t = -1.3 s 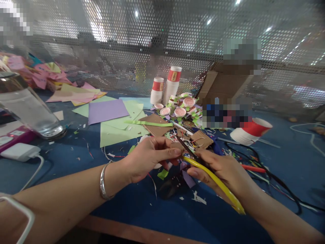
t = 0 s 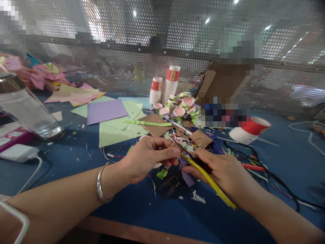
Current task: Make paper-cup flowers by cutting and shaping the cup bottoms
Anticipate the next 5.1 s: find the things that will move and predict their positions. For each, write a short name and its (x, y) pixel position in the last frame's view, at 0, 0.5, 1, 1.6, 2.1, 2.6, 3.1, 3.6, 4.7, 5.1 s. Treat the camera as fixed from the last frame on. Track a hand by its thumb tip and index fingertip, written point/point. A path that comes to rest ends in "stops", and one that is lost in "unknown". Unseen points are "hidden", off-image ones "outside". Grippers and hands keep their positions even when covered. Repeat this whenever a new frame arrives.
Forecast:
yellow and red scissors: (201, 167) (201, 166) (201, 167) (198, 167) (200, 171) (200, 165) (207, 164) (210, 173) (207, 179) (211, 180)
small brown cardboard disc: (174, 148) (174, 149) (173, 149) (171, 147) (172, 151) (172, 149) (178, 173) (184, 197) stops
dark red thread snips: (172, 186) (172, 186) (172, 186) (172, 186) (172, 186) (172, 186) hidden hidden (178, 173) (158, 181)
left hand: (184, 150)/(178, 158) (183, 152)/(178, 158) (183, 153)/(176, 160) (182, 152)/(174, 158) (186, 159)/(180, 160) (182, 155)/(176, 158) (192, 193)/(189, 188) (181, 189)/(187, 177) (171, 179)/(168, 179) (147, 186)/(150, 187)
right hand: (183, 167)/(199, 170) (184, 168)/(195, 169) (184, 168)/(193, 168) (182, 167)/(188, 166) (181, 168)/(186, 165) (183, 160)/(191, 161) (196, 163)/(203, 162) (203, 169)/(205, 167) (204, 175)/(203, 168) (205, 175)/(209, 172)

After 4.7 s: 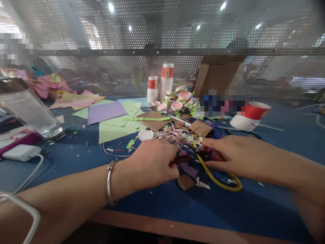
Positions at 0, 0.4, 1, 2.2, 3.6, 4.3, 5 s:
yellow and red scissors: (209, 165) (213, 166) (216, 166) stops
white paper cup bottom: (155, 151) (155, 151) (155, 151) (174, 138) (162, 136) (159, 140) (155, 146)
dark red thread snips: (179, 161) (158, 171) (151, 172) stops
left hand: (172, 166)/(168, 166) (147, 173)/(150, 174) (158, 133)/(158, 136) (167, 132)/(168, 130) (158, 136)/(165, 124) (183, 164)/(182, 160) (183, 186)/(186, 185)
right hand: (206, 161)/(205, 156) (207, 161)/(212, 158) (204, 153)/(204, 153) (185, 146)/(192, 152) (183, 161)/(181, 154) (187, 151)/(181, 150) (184, 153)/(181, 153)

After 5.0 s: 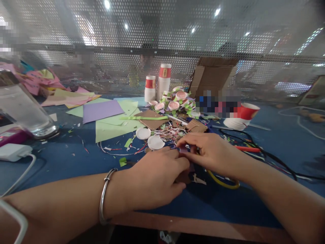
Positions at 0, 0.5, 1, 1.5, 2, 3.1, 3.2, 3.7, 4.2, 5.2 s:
small brown cardboard disc: (184, 178) (177, 174) (178, 143) (171, 131) (169, 124) (160, 120) stops
blue hot glue gun: (209, 126) (209, 126) (213, 130) (220, 109) (230, 101) (206, 120) (205, 120) (203, 120) stops
left hand: (181, 182)/(184, 181) (174, 179)/(185, 179) (180, 149)/(176, 145) (172, 130)/(170, 132) (170, 128)/(169, 126) (161, 120)/(161, 120) stops
right hand: (182, 151)/(178, 151) (206, 129)/(208, 129) (204, 129)/(206, 132) (214, 111)/(216, 110) (215, 109)/(223, 113) (193, 130)/(196, 136) (193, 130)/(195, 136) (193, 131)/(203, 140) (193, 130)/(207, 141) (192, 131)/(207, 142)

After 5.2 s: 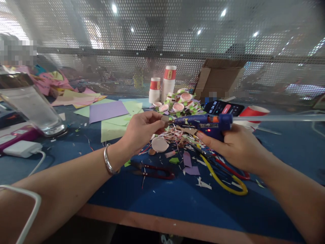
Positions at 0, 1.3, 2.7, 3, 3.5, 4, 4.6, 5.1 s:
small brown cardboard disc: (165, 121) (168, 123) (172, 130) (174, 132) (178, 138) (179, 141) (180, 141) (181, 142)
blue hot glue gun: (210, 124) (211, 131) (209, 128) stops
purple paper petal: (187, 159) (187, 159) (188, 157) (187, 142) (187, 139) (187, 140) (189, 141) (192, 141)
left hand: (166, 122)/(166, 122) (167, 123)/(169, 124) (172, 131)/(170, 131) (173, 133)/(171, 134) (180, 140)/(175, 139) (183, 142)/(177, 141) (184, 144)/(178, 143) (185, 146)/(179, 145)
right hand: (198, 133)/(213, 145) (204, 127)/(216, 134) (188, 158)/(188, 159) (187, 141)/(191, 144) (188, 138)/(192, 143) (187, 139)/(192, 143) (187, 140)/(191, 143) (182, 146)/(188, 144)

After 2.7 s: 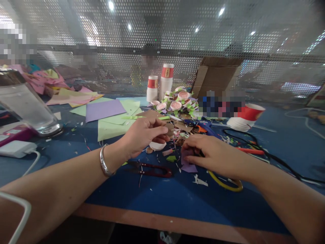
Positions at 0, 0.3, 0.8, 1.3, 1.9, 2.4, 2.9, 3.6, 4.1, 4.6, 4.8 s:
small brown cardboard disc: (169, 128) (171, 130) (175, 136) (175, 139) (177, 139) (177, 140) (178, 142) (179, 140) (180, 144) hidden hidden
purple paper petal: (185, 155) (183, 140) (183, 137) (183, 138) (185, 139) (189, 138) (190, 139) (187, 128) (184, 133) (174, 127) (170, 123)
left hand: (169, 130)/(167, 129) (170, 131)/(167, 132) (177, 138)/(172, 138) (180, 140)/(174, 139) (181, 142)/(175, 141) (182, 144)/(176, 143) (183, 145)/(176, 144) (182, 139)/(175, 139) (181, 140)/(175, 143) (175, 137)/(169, 139) (172, 132)/(167, 135)
right hand: (185, 156)/(185, 157) (184, 139)/(188, 142) (184, 136)/(189, 140) (184, 137)/(189, 141) (184, 138)/(188, 141) (179, 144)/(185, 142) (181, 144)/(183, 143) (181, 141)/(184, 141) (181, 146)/(186, 147) (184, 148)/(185, 150) (188, 145)/(189, 147)

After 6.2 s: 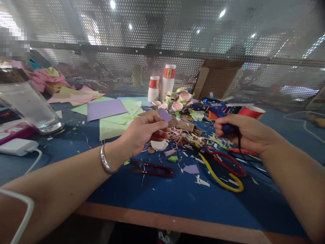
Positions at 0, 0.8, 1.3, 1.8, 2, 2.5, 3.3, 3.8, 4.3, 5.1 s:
blue hot glue gun: (219, 115) (223, 114) (214, 120) hidden hidden hidden hidden hidden hidden hidden
purple paper petal: (165, 115) (163, 114) (161, 112) (179, 126) (182, 133) (177, 126) (159, 112) stops
left hand: (168, 123)/(163, 127) (166, 122)/(161, 126) (163, 120)/(160, 124) (179, 132)/(178, 131) (181, 138)/(181, 135) (187, 135)/(186, 127) (172, 123)/(171, 111) (168, 122)/(171, 108) stops
right hand: (212, 120)/(221, 124) (204, 123)/(217, 136) (197, 129)/(205, 137) (202, 121)/(197, 126) (200, 125)/(194, 129) (195, 129)/(192, 130) (198, 130)/(199, 139) (200, 127)/(205, 141) stops

